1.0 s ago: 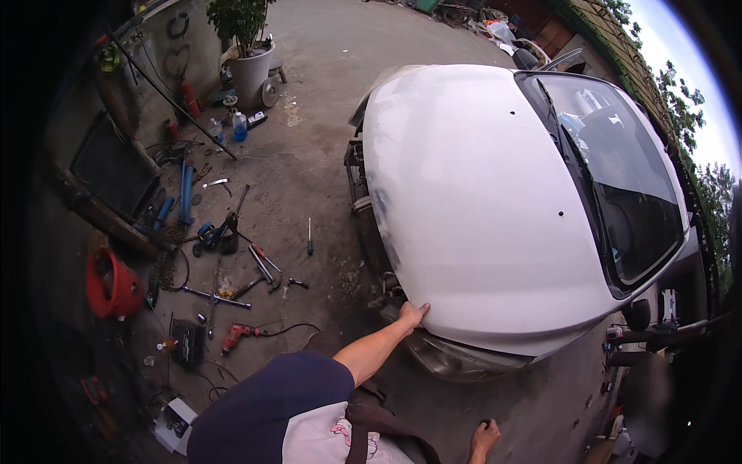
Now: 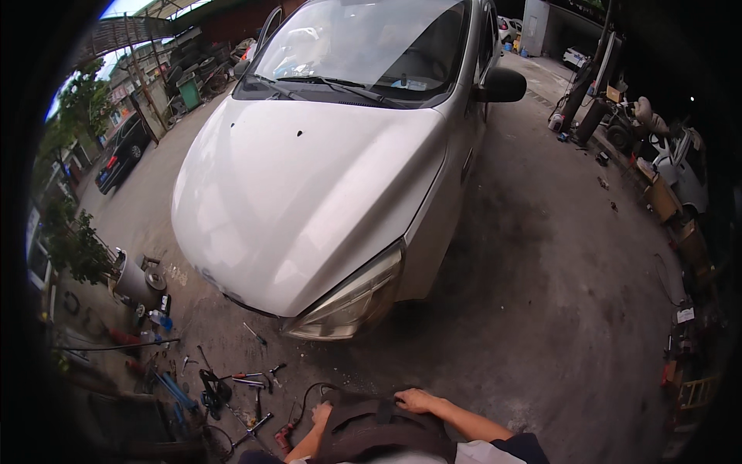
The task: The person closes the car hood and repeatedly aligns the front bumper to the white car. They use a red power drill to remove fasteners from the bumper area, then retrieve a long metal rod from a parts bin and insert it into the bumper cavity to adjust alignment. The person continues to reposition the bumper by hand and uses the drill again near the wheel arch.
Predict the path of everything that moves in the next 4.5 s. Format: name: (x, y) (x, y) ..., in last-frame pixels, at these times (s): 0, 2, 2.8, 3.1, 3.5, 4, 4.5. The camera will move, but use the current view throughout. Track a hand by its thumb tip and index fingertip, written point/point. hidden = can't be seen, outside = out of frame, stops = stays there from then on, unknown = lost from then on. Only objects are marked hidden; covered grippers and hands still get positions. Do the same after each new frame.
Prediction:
left hand: (326, 405)/(323, 402) (472, 457)/(476, 454) outside outside outside (301, 463)/outside outside
right hand: (395, 403)/(395, 398) (495, 377)/(492, 373) (401, 422)/(398, 418) (324, 399)/(327, 396) (302, 398)/(307, 402) (291, 421)/(294, 422) (280, 438)/(285, 434)

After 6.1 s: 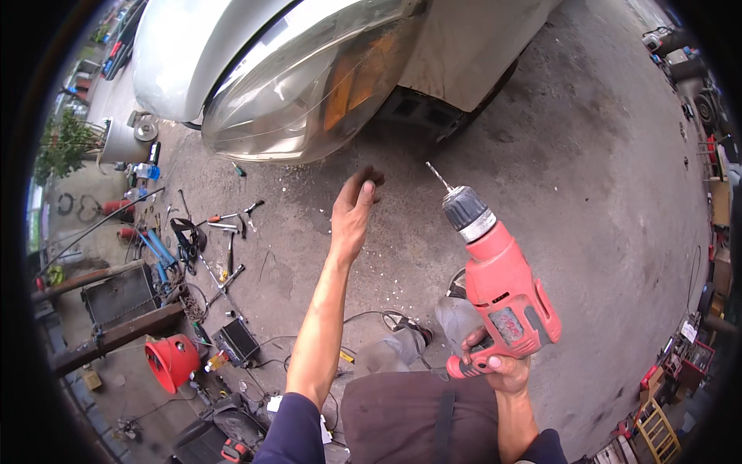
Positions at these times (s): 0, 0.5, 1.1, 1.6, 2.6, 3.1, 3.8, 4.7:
red corded power drill: (506, 292) (499, 221) (473, 194) (479, 192) (476, 175) (479, 182) (465, 169) (468, 174)
left hand: (371, 181)/(372, 168) (368, 118)/(373, 109) (371, 111)/(378, 100) (370, 106)/(375, 99) (378, 114)/(370, 103) (384, 114)/(373, 107) (381, 113)/(369, 105) (383, 114)/(381, 105)
right hand: (492, 362)/(484, 326) (495, 276)/(485, 256) (471, 239)/(470, 215) (474, 231)/(475, 203) (476, 224)/(472, 199) (479, 226)/(474, 205) (466, 222)/(467, 200) (468, 225)/(473, 205)

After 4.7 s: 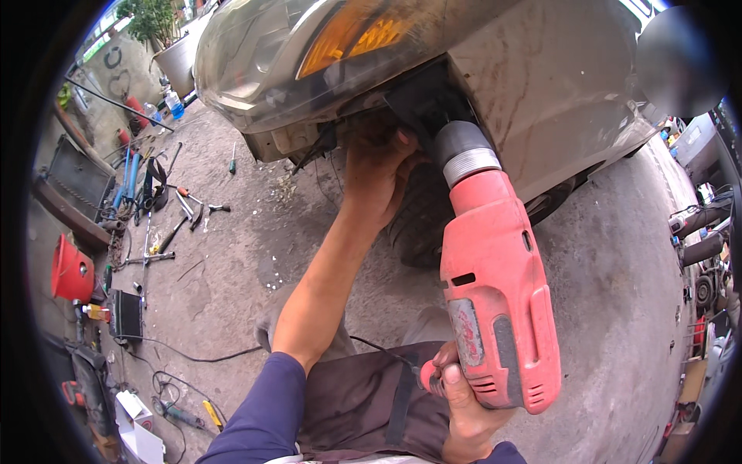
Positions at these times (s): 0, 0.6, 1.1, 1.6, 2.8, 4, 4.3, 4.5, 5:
red corded power drill: (496, 281) (494, 278) (496, 278) (503, 276) (505, 274) (506, 275) (489, 268) (482, 265) (493, 273)
right hand: (448, 371)/(470, 342) (446, 362)/(466, 337) (445, 363)/(462, 338) (452, 359)/(474, 332) (453, 357)/(479, 324) (454, 358)/(475, 328) (442, 359)/(464, 337) (444, 367)/(467, 327) (457, 368)/(476, 325)

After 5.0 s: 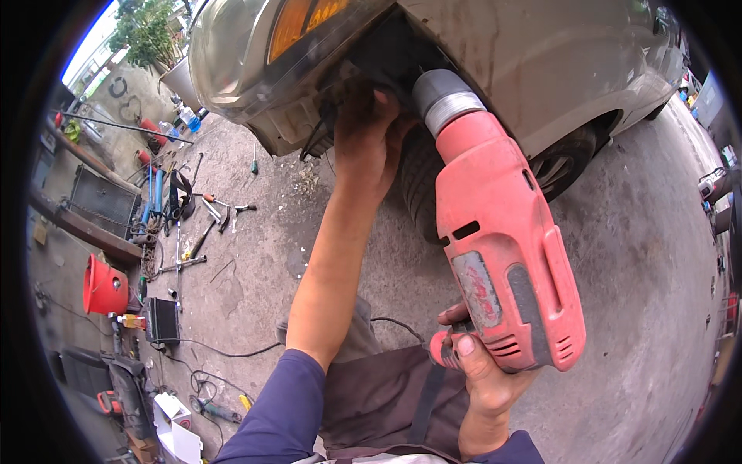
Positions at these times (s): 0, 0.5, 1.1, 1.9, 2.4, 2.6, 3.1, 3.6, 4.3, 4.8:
red corded power drill: (501, 232) (496, 235) (500, 236) (514, 229) (512, 223) (512, 227) (513, 234) (519, 233) (553, 239) (565, 245)
left hand: (383, 89)/(389, 87) (381, 90)/(391, 80) (382, 88)/(392, 79) (389, 90)/(397, 85) (387, 91)/(394, 93) (385, 92)/(393, 91) (394, 98)/(400, 85) (395, 98)/(400, 91) (361, 131)/(362, 121) (221, 124)/(250, 96)
right hand: (464, 343)/(489, 294) (459, 341)/(473, 311) (450, 349)/(480, 304) (469, 344)/(492, 300) (473, 326)/(485, 291) (471, 329)/(490, 290) (466, 328)/(477, 308) (472, 324)/(486, 302) (488, 329)/(526, 282) (499, 332)/(524, 300)

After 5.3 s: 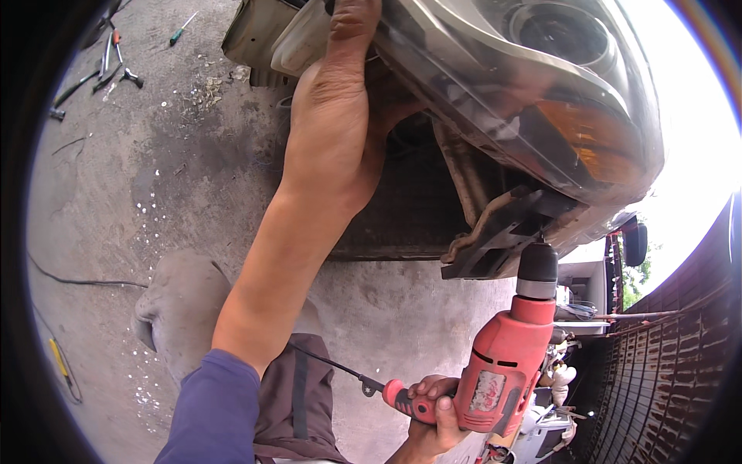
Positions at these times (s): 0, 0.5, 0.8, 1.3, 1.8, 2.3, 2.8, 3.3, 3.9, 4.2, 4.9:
red corded power drill: (507, 361) (506, 361) (497, 363) (499, 365) (493, 364) (488, 360) (489, 368) (486, 374) (514, 366) (520, 379) (529, 386)
left hand: outside outside outside (543, 412)/(541, 368) (533, 394)/(528, 370) (525, 389)/(529, 367) (526, 399)/(526, 373) (532, 408)/(516, 381) (531, 404)/(528, 390) (532, 411)/(528, 398) (502, 179)/(521, 173)
right hand: (443, 400)/(453, 381) (439, 400)/(458, 376) (434, 397)/(452, 377) (437, 400)/(485, 368) (436, 399)/(473, 366) (423, 400)/(462, 360) (429, 406)/(473, 367) (433, 413)/(470, 377) (460, 428)/(470, 403) (464, 433)/(471, 419) (475, 430)/(480, 404)

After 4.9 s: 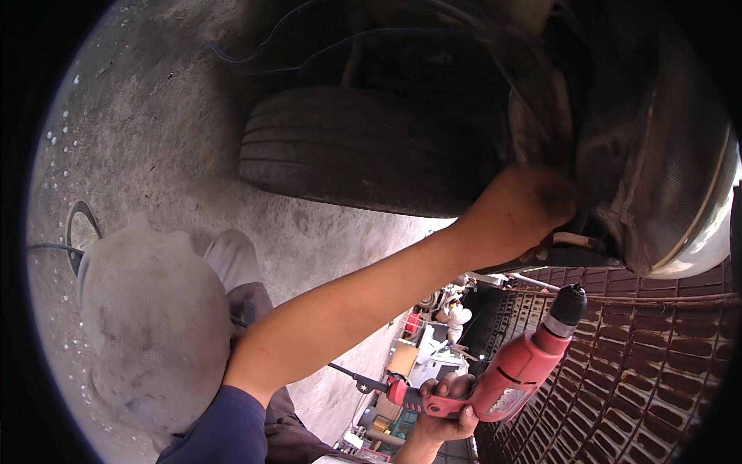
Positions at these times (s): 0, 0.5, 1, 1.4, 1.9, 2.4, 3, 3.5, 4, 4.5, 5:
red corded power drill: (514, 375) (505, 372) (487, 376) (482, 379) (462, 347) (468, 340) (456, 333) (451, 336) (451, 333) (455, 332) (503, 355)
left hand: (573, 210)/(581, 205) (571, 224)/(568, 210) (580, 234)/(581, 220) (578, 240)/(578, 227) (563, 255)/(554, 209) (583, 240)/(559, 229) (618, 178)/(569, 138) (606, 208)/(565, 169) (576, 241)/(570, 204) (559, 387)/(562, 351) (495, 398)/(513, 369)
right hand: (468, 411)/(465, 385) (458, 408)/(455, 382) (441, 413)/(435, 387) (440, 414)/(429, 390) (426, 401)/(436, 378) (441, 400)/(438, 368) (423, 397)/(427, 368) (415, 399)/(430, 376) (423, 405)/(430, 372) (423, 405)/(437, 374) (456, 406)/(481, 361)

